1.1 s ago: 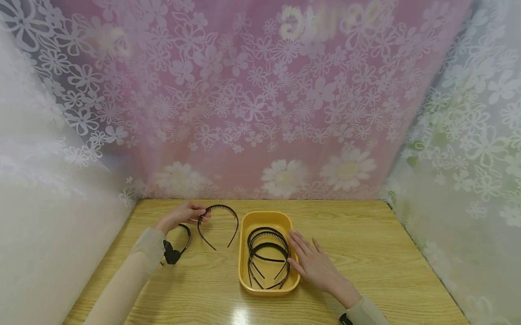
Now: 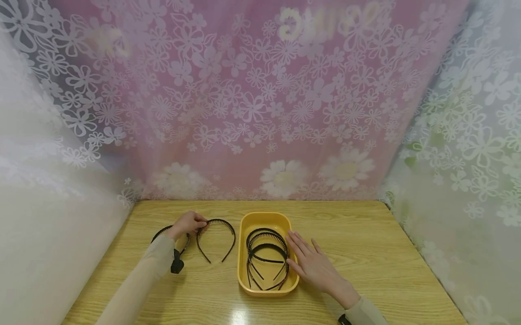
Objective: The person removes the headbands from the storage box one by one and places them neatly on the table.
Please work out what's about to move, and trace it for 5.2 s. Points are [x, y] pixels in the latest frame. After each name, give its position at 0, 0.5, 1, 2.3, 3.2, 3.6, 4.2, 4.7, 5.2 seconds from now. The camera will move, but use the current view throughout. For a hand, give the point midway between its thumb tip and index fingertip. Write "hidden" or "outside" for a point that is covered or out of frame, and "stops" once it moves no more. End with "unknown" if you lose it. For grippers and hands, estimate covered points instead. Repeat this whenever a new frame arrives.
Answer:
black toothed headband: [267, 255] [267, 255] [267, 255] [267, 255] [267, 255] [267, 255] [267, 256] [267, 252] [263, 238]
left hand: [213, 224] [213, 224] [213, 216] [237, 203] [267, 219] [271, 228] [270, 233] [270, 228] [262, 215]

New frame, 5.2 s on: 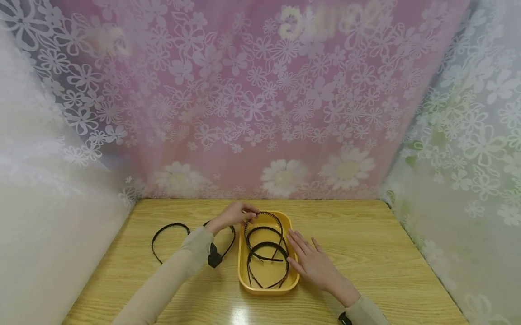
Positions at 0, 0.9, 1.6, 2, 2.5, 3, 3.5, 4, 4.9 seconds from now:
black toothed headband: [264, 237] [254, 226] [234, 224] [221, 227] [206, 235] [193, 244] [179, 261] [167, 280] [156, 290]
left hand: [263, 214] [251, 204] [230, 203] [217, 206] [203, 215] [190, 224] [179, 239] [171, 255] [163, 263]

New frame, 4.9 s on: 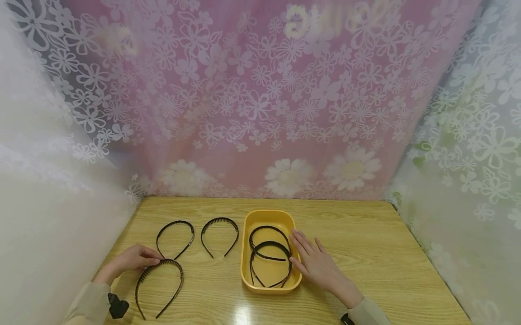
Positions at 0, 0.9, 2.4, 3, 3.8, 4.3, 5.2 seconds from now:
left hand: [167, 260] [167, 239] [230, 207] [255, 208] [271, 219] [266, 224] [271, 226]

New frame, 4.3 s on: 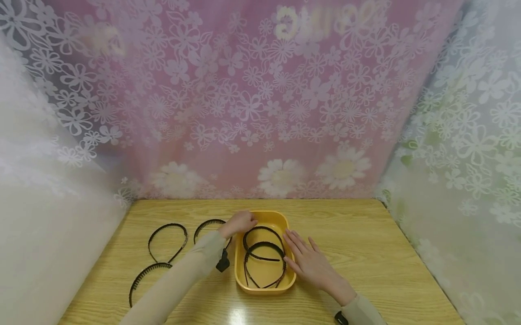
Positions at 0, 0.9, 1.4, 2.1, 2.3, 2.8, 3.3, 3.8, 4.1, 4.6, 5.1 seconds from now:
black toothed headband: [263, 244] [265, 250] [267, 252] [267, 243] [266, 240] [258, 236] [248, 235] [234, 238] [226, 241] [213, 246] [208, 262]
left hand: [259, 224] [265, 227] [266, 230] [266, 219] [265, 216] [258, 211] [250, 210] [236, 212] [229, 214] [216, 219] [212, 235]

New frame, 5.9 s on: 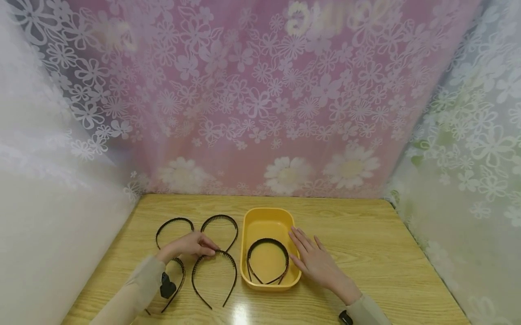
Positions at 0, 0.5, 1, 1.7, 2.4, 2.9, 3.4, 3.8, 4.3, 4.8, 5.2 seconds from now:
black toothed headband: [214, 277] [213, 284] stops
left hand: [223, 251] [222, 258] [223, 258] [235, 228] [250, 234] stops

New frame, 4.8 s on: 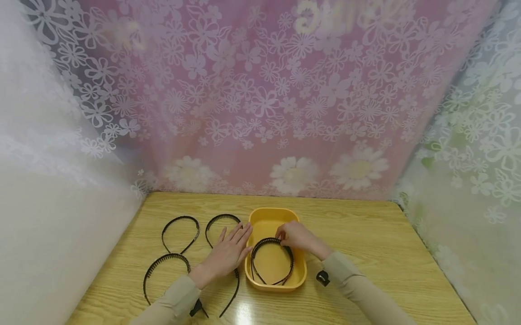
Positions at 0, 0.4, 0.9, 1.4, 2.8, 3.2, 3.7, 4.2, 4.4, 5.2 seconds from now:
black toothed headband: [272, 260] [272, 260] [271, 259] [272, 257] [296, 228] [311, 221] [324, 215] [326, 222] [325, 226] [323, 233]
right hand: [284, 241] [283, 238] [285, 238] [286, 236] [309, 203] [324, 198] [335, 193] [335, 201] [333, 205] [328, 213]

